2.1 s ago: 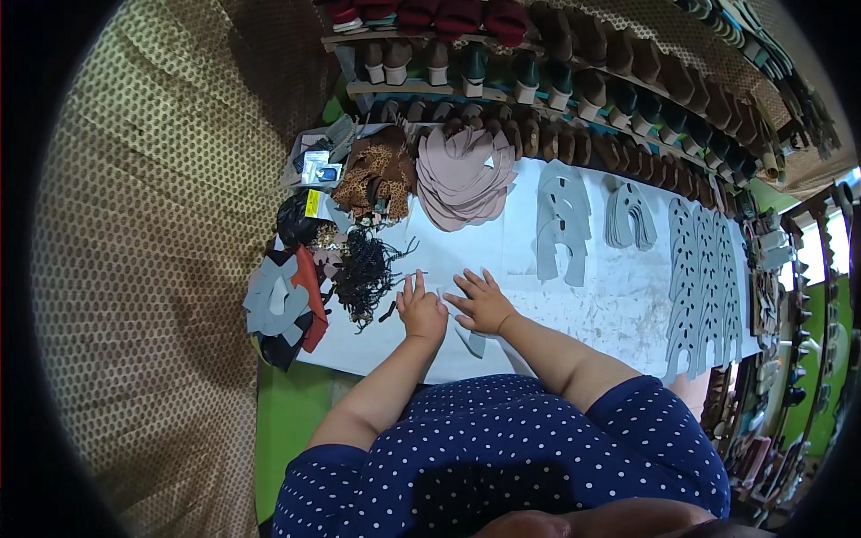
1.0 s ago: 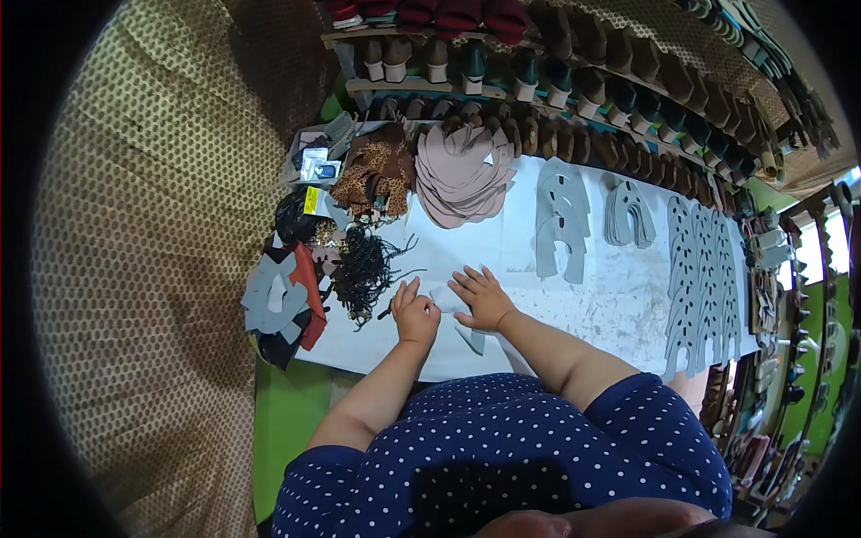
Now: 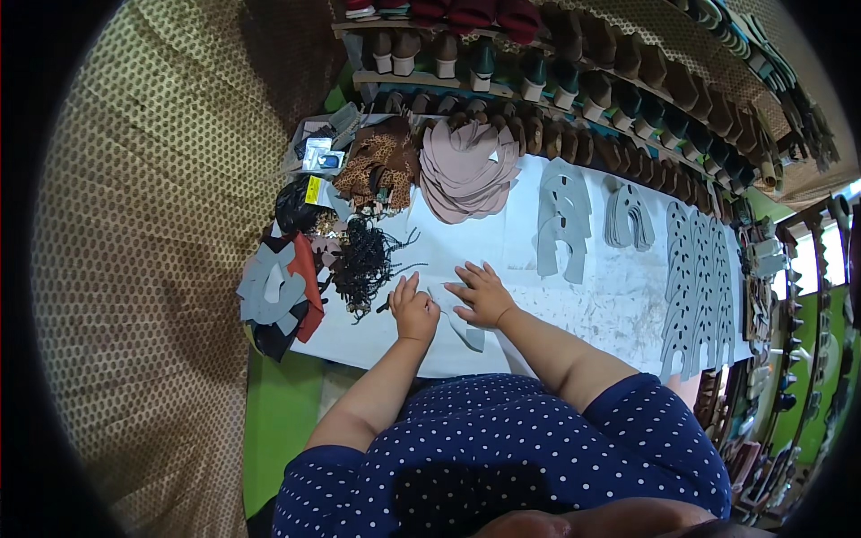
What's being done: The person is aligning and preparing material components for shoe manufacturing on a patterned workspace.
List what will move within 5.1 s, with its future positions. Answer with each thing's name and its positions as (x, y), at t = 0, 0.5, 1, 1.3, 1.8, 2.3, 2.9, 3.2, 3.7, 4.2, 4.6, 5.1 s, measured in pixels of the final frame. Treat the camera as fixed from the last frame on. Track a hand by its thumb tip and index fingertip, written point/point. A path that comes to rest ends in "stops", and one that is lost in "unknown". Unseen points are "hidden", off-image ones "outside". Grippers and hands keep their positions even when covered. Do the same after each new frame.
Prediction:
left hand: (429, 303)/(428, 303) (423, 305)/(421, 306) (416, 306)/(413, 299) (418, 308)/(410, 280) (438, 328)/(436, 299) (424, 326)/(420, 294) (394, 295)/(390, 294) (410, 305)/(408, 301) (424, 337)/(423, 303) (422, 341)/(419, 307) (421, 339)/(419, 305) (425, 318)/(419, 292)
right hand: (458, 310)/(446, 285) (459, 309)/(447, 285) (464, 297)/(459, 266) (462, 306)/(450, 290) (458, 313)/(451, 274) (458, 310)/(453, 272) (458, 303)/(458, 268) (450, 305)/(448, 278) (443, 309)/(443, 301) (439, 325)/(436, 317) (439, 326)/(436, 318) (441, 335)/(438, 318)

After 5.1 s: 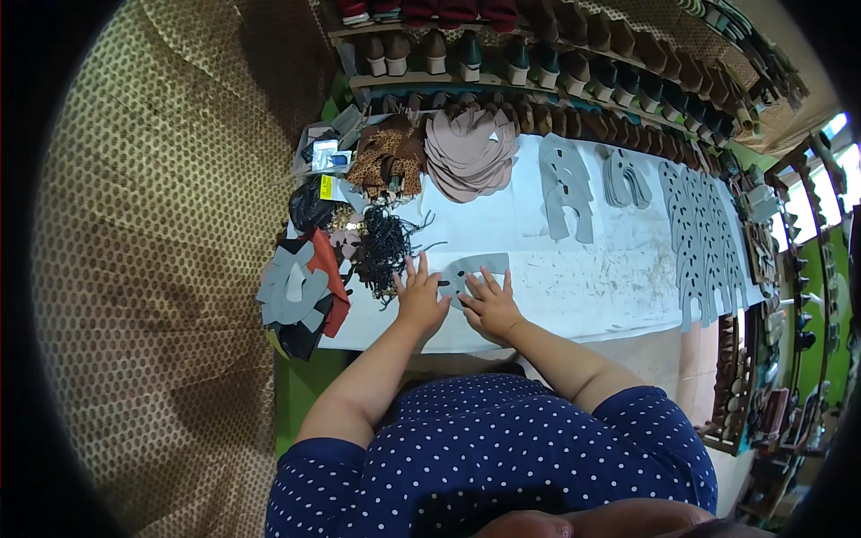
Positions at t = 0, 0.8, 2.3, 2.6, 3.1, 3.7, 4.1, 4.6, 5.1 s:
short black strip: (443, 284) (451, 291) hidden (456, 311) (456, 311) (452, 290) (444, 285) hidden hidden
left hand: (449, 299)/(439, 275) (455, 297)/(453, 297) (453, 293)/(452, 294) (451, 289)/(449, 290) (448, 286)/(446, 288) (453, 303)/(447, 297) (449, 295)/(440, 282) (462, 297)/(457, 266) (460, 298)/(451, 265)
right hand: (467, 312)/(461, 296) (464, 310)/(459, 293) (465, 317)/(468, 309) (467, 315)/(467, 305) (467, 316)/(465, 306) (466, 315)/(465, 285) (468, 309)/(472, 274) (490, 261)/(501, 241) (481, 260)/(485, 253)

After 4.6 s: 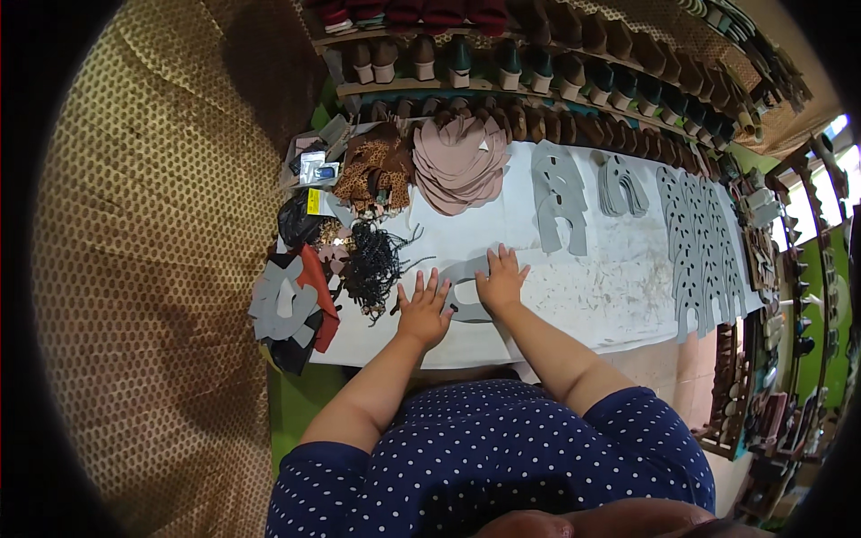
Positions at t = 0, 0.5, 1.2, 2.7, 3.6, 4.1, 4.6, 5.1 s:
right hand: (480, 274)/(492, 254) (471, 274)/(475, 267) (453, 285)/(454, 283) (445, 310)/(452, 272) (446, 316)/(461, 284) (459, 326)/(463, 289) (448, 312)/(457, 276) (434, 334)/(444, 293)

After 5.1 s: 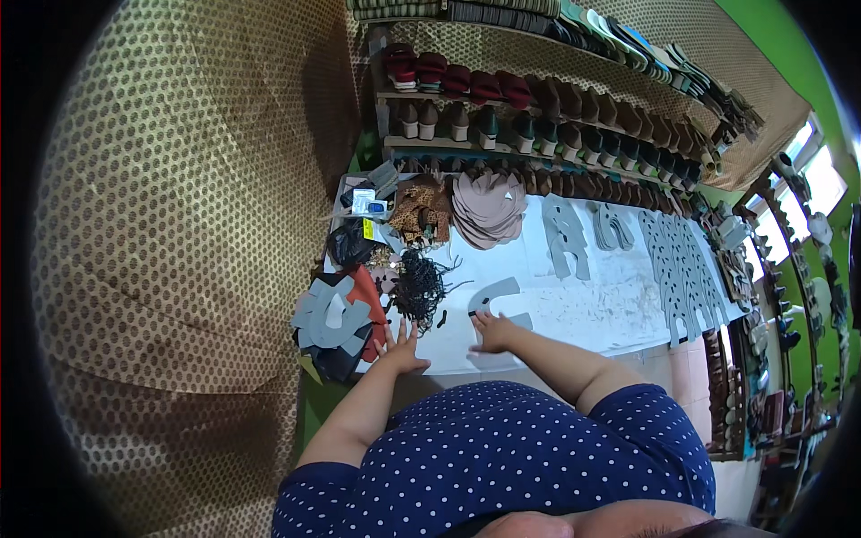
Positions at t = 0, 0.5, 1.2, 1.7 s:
right hand: (469, 350)/(474, 317) (469, 329)/(479, 300) (482, 345)/(490, 318) (473, 323)/(482, 300)

